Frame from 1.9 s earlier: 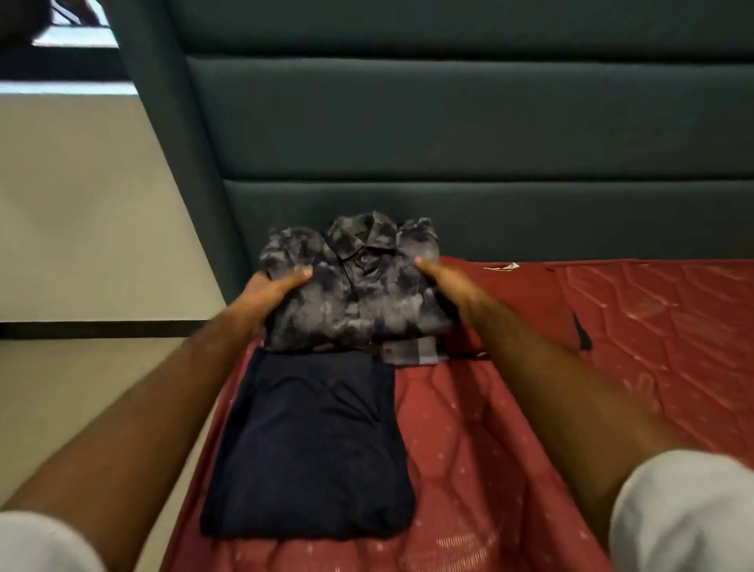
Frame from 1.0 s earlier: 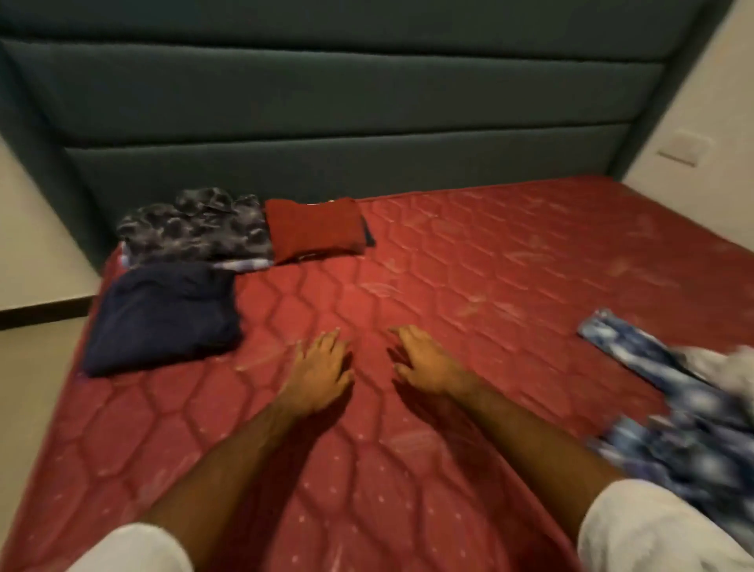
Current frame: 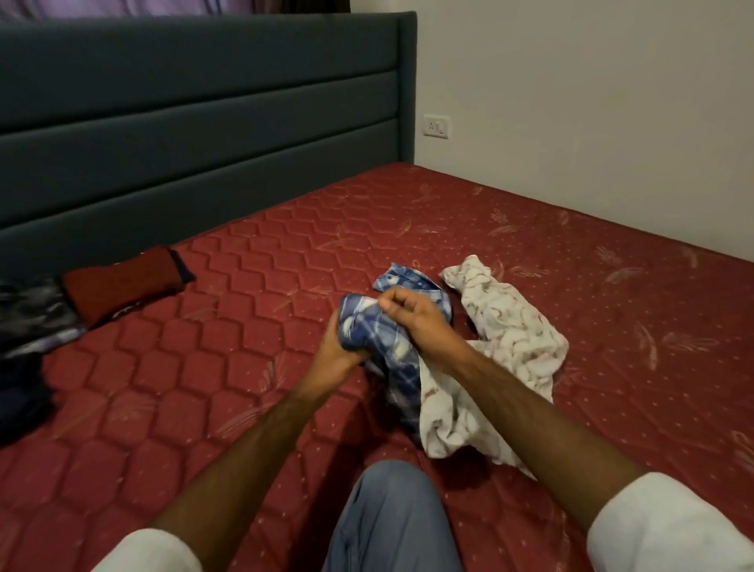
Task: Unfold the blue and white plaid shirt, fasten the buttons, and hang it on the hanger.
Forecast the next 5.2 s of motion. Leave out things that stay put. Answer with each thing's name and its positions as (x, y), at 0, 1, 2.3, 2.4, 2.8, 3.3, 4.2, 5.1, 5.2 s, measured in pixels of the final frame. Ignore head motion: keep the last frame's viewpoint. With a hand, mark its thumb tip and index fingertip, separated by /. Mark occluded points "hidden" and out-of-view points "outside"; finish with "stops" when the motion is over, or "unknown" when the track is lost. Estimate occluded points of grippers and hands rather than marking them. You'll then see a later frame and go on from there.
blue and white plaid shirt: (395, 342) (122, 490) (134, 539) (140, 536) (128, 564) outside (108, 564) outside (14, 504)
white patterned garment: (495, 360) (404, 378) stops
left hand: (380, 352)/(365, 312) (74, 422)/(69, 368) outside outside (130, 482)/(152, 437) outside (30, 346)/(26, 349) outside outside
right hand: (374, 306)/(374, 310) (102, 463)/(101, 425) (205, 437)/(220, 418) (203, 424)/(218, 382) (189, 534)/(184, 536) (211, 458)/(202, 440) (185, 515)/(183, 462) (108, 494)/(105, 445) (118, 465)/(110, 436)

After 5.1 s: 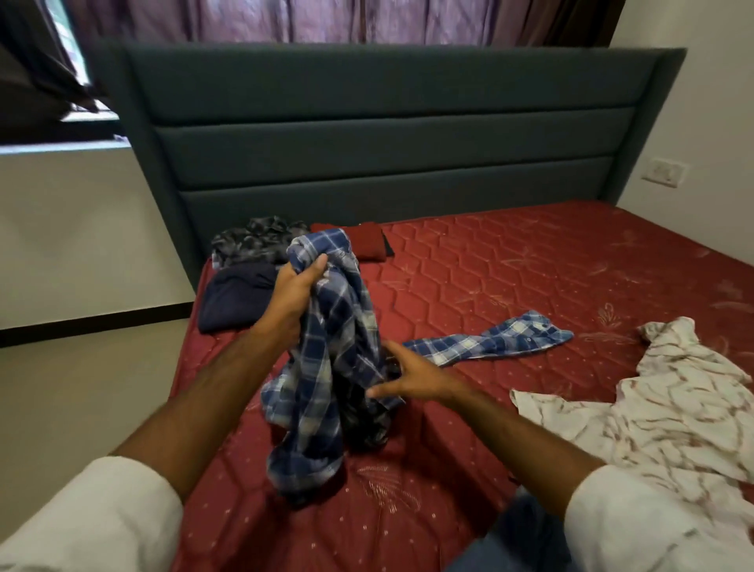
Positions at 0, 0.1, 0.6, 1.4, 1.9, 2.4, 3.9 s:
blue and white plaid shirt: (332, 360) (331, 358) (355, 363) (374, 213) (393, 181) (390, 193) (363, 141)
left hand: (327, 259)/(332, 257) (325, 258)/(326, 260) (364, 262)/(357, 253) outside outside outside outside
right hand: (370, 381)/(369, 349) (371, 366)/(367, 344) (388, 273)/(371, 237) outside outside outside outside

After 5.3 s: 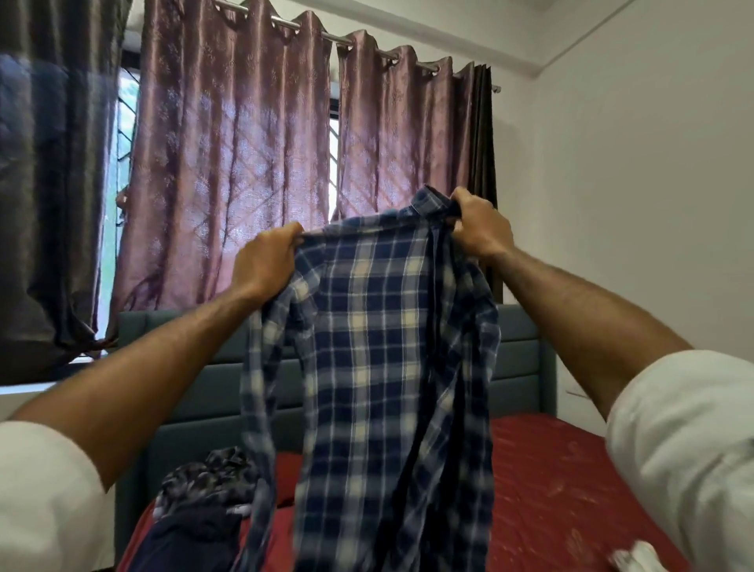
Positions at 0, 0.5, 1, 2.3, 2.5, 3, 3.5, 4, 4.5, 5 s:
blue and white plaid shirt: (383, 389) (357, 454) (326, 532) outside outside outside outside outside outside outside

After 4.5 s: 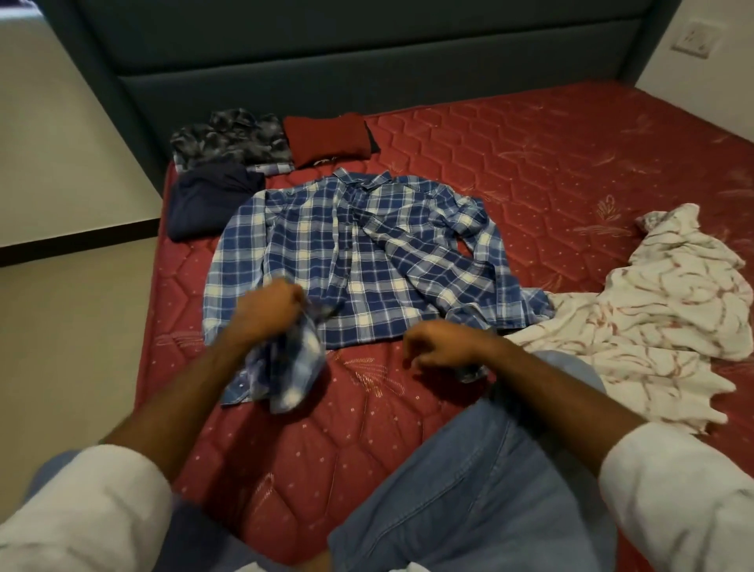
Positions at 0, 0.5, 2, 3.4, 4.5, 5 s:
blue and white plaid shirt: (356, 271) (349, 265) (348, 304) (342, 300) (334, 305) (338, 312)
left hand: (282, 296)/(288, 294) (336, 374)/(341, 361) (220, 356)/(212, 342) (254, 322)/(239, 338) (226, 386)/(230, 376) (233, 394)/(240, 392)
right hand: (418, 360)/(412, 349) (417, 328)/(408, 313) (344, 371)/(332, 372) (243, 382)/(239, 377) (248, 273)/(255, 277) (376, 396)/(379, 386)

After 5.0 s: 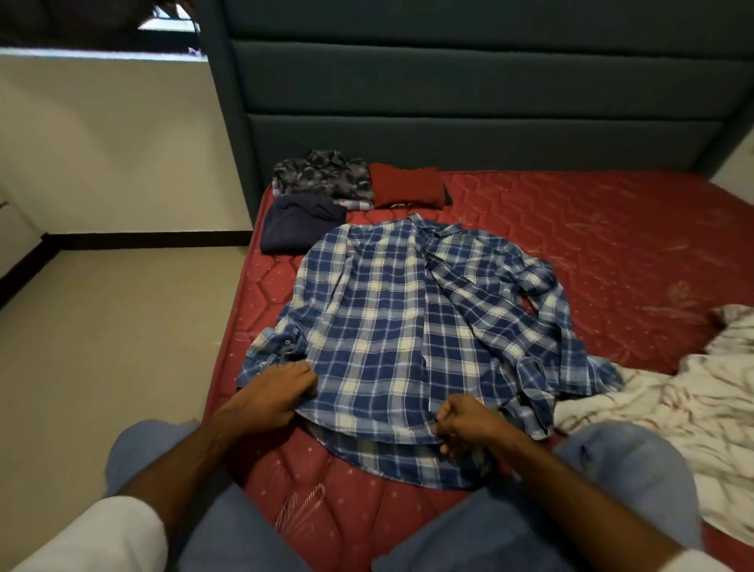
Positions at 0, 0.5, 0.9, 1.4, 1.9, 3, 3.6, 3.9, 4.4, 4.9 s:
blue and white plaid shirt: (412, 342) (413, 344) (409, 339) (429, 336) (448, 336) (431, 344) stops
left hand: (301, 399)/(309, 398) (378, 378)/(385, 380) (468, 387)/(468, 369) (530, 401)/(532, 372) (608, 397)/(597, 379) (453, 362)/(457, 341) (407, 403)/(418, 393) (416, 393)/(418, 378) (424, 382)/(422, 383) (426, 381)/(425, 384)
right hand: (436, 432)/(441, 423) (467, 400)/(466, 396) (549, 346)/(569, 326) (655, 338)/(641, 331) (630, 299)/(602, 288) (579, 394)/(570, 382) (412, 421)/(433, 418) (438, 410)/(444, 411) (447, 389)/(455, 390) (437, 385)/(445, 387)

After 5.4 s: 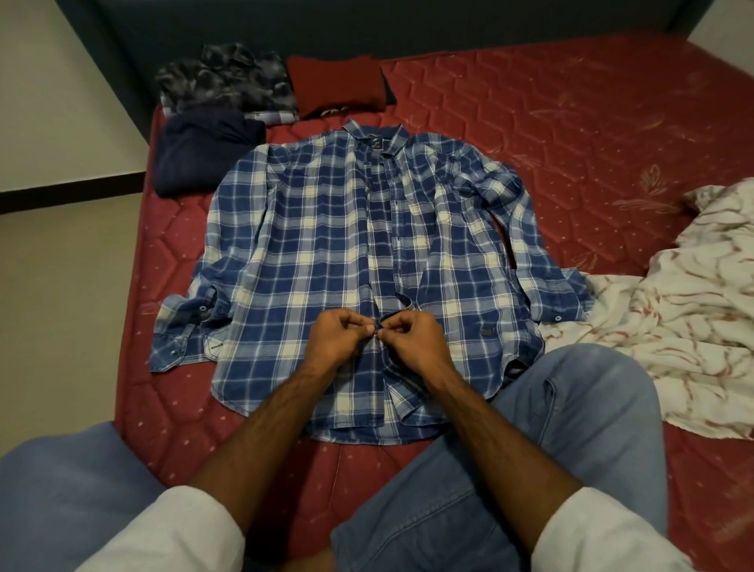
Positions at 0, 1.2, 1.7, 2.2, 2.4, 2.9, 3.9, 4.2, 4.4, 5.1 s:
left hand: (372, 330)/(371, 327) (373, 333)/(363, 320) (384, 330)/(367, 325) (378, 329)/(371, 334) (378, 332)/(370, 334) (371, 280)/(368, 279) (374, 285)/(372, 282) stops
right hand: (380, 329)/(381, 330) (398, 301)/(400, 304) (387, 298)/(410, 293) (388, 281)/(394, 278) (386, 284)/(390, 277) (385, 284)/(389, 280) (390, 282)/(393, 268) (389, 285)/(388, 270) stops

